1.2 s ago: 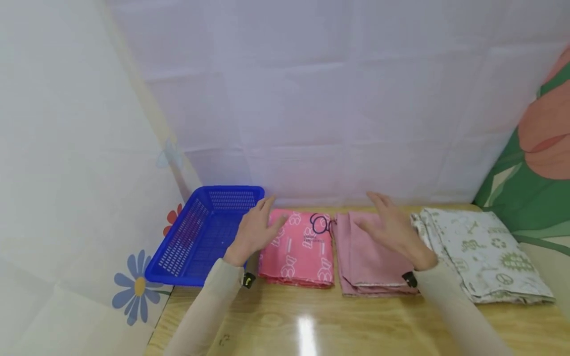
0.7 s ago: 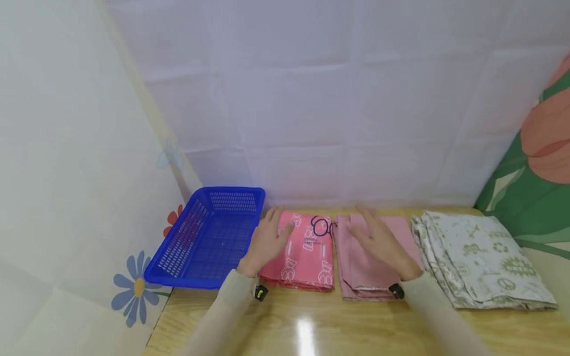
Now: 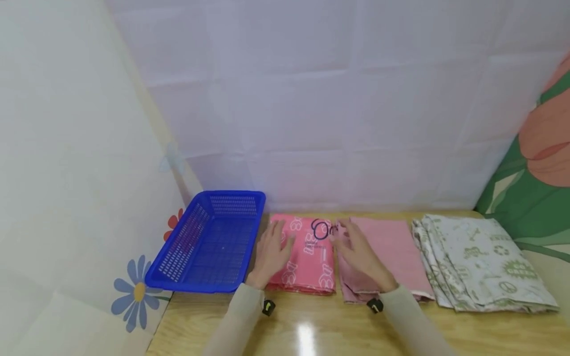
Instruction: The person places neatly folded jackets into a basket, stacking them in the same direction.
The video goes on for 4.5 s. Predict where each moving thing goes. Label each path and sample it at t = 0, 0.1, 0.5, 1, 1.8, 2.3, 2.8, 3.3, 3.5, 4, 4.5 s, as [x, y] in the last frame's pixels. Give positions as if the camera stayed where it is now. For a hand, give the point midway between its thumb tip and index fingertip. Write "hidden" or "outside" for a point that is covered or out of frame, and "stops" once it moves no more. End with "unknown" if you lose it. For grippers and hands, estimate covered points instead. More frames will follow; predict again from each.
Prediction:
folded bright pink patterned jacket: [300, 253] [300, 253] [300, 253] [300, 253] [301, 255] [303, 256] [306, 252] [308, 243] [305, 240] [284, 236] [257, 234]
left hand: [279, 227] [278, 228] [275, 234] [271, 237] [271, 244] [274, 246] [276, 241] [278, 230] [274, 227] [253, 223] [227, 221]
right hand: [326, 227] [323, 228] [317, 234] [309, 242] [307, 246] [313, 246] [319, 240] [321, 232] [319, 231] [301, 227] [275, 225]

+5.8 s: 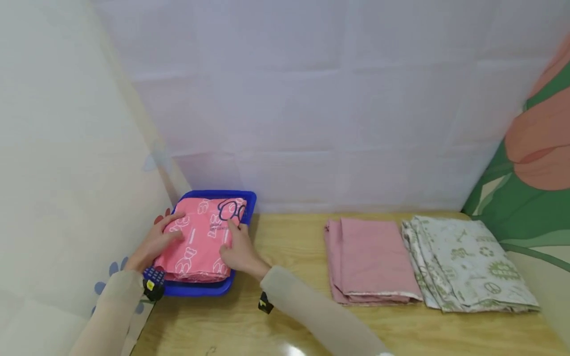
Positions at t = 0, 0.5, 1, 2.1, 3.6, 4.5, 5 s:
left hand: [175, 222] [173, 222] [170, 216] [196, 223] [256, 219] [286, 224] [298, 229]
right hand: [218, 232] [213, 235] [205, 232] [232, 230] [334, 223] [372, 228] [387, 230]

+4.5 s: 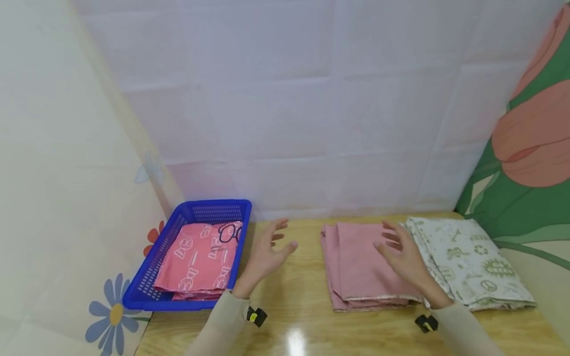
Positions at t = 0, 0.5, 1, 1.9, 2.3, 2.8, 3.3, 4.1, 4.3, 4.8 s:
folded plain pale pink jacket: [369, 265] [369, 265] [369, 265] [369, 265] [368, 264] [367, 266] [366, 267] [365, 267] [362, 264] [354, 257]
left hand: [283, 231] [295, 236] [307, 242] [321, 257] [328, 258] [332, 258] [337, 261] [335, 259] [333, 257] [325, 251]
right hand: [369, 231] [384, 233] [394, 238] [386, 250] [383, 253] [378, 253] [375, 254] [375, 252] [373, 251] [366, 245]

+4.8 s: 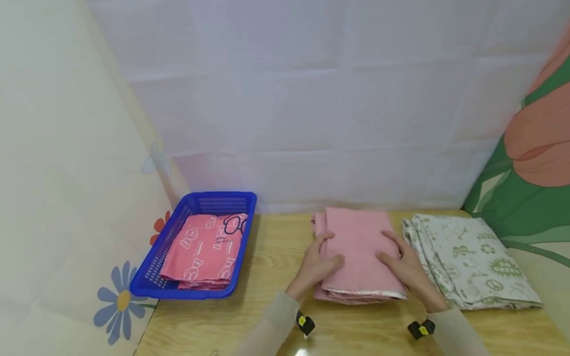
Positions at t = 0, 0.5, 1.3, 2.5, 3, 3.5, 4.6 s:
folded plain pale pink jacket: [358, 253] [341, 246] [311, 238] [261, 228] [238, 230] [221, 230] [201, 235]
left hand: [329, 246] [312, 235] [282, 227] [228, 215] [206, 215] [191, 217] [169, 223]
right hand: [370, 241] [355, 234] [329, 227] [280, 220] [258, 221] [240, 221] [216, 229]

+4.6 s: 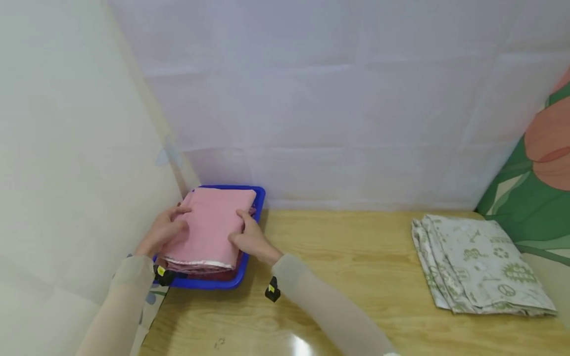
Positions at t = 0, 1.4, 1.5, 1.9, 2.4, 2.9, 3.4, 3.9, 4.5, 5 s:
left hand: [180, 216] [183, 209] [185, 209] [199, 205] [223, 206] [253, 207] [275, 211] [300, 215] [344, 223] [376, 228]
right hand: [225, 223] [229, 226] [232, 226] [244, 227] [270, 224] [296, 216] [324, 211] [362, 210] [409, 214] [445, 217]

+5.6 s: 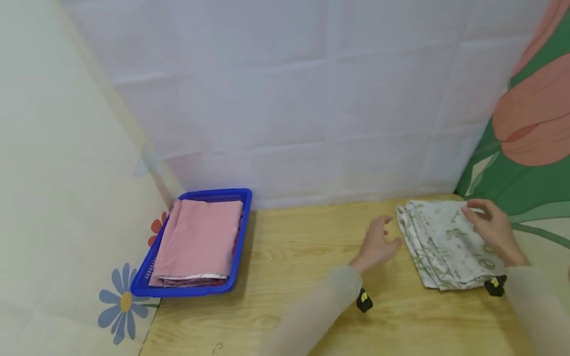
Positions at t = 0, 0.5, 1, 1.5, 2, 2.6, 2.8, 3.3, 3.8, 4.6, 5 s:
folded white jacket with green print: [459, 244] [459, 244] [456, 244] [454, 245] [450, 247] [445, 246] [443, 245] [441, 242] [435, 240] [414, 227] [395, 220]
left hand: [388, 228] [405, 239] [420, 248] [422, 244] [421, 245] [416, 242] [415, 242] [409, 238] [402, 229] [374, 214] [359, 206]
right hand: [453, 207] [470, 216] [481, 226] [478, 226] [471, 227] [460, 225] [456, 224] [455, 220] [451, 218] [433, 212] [416, 209]

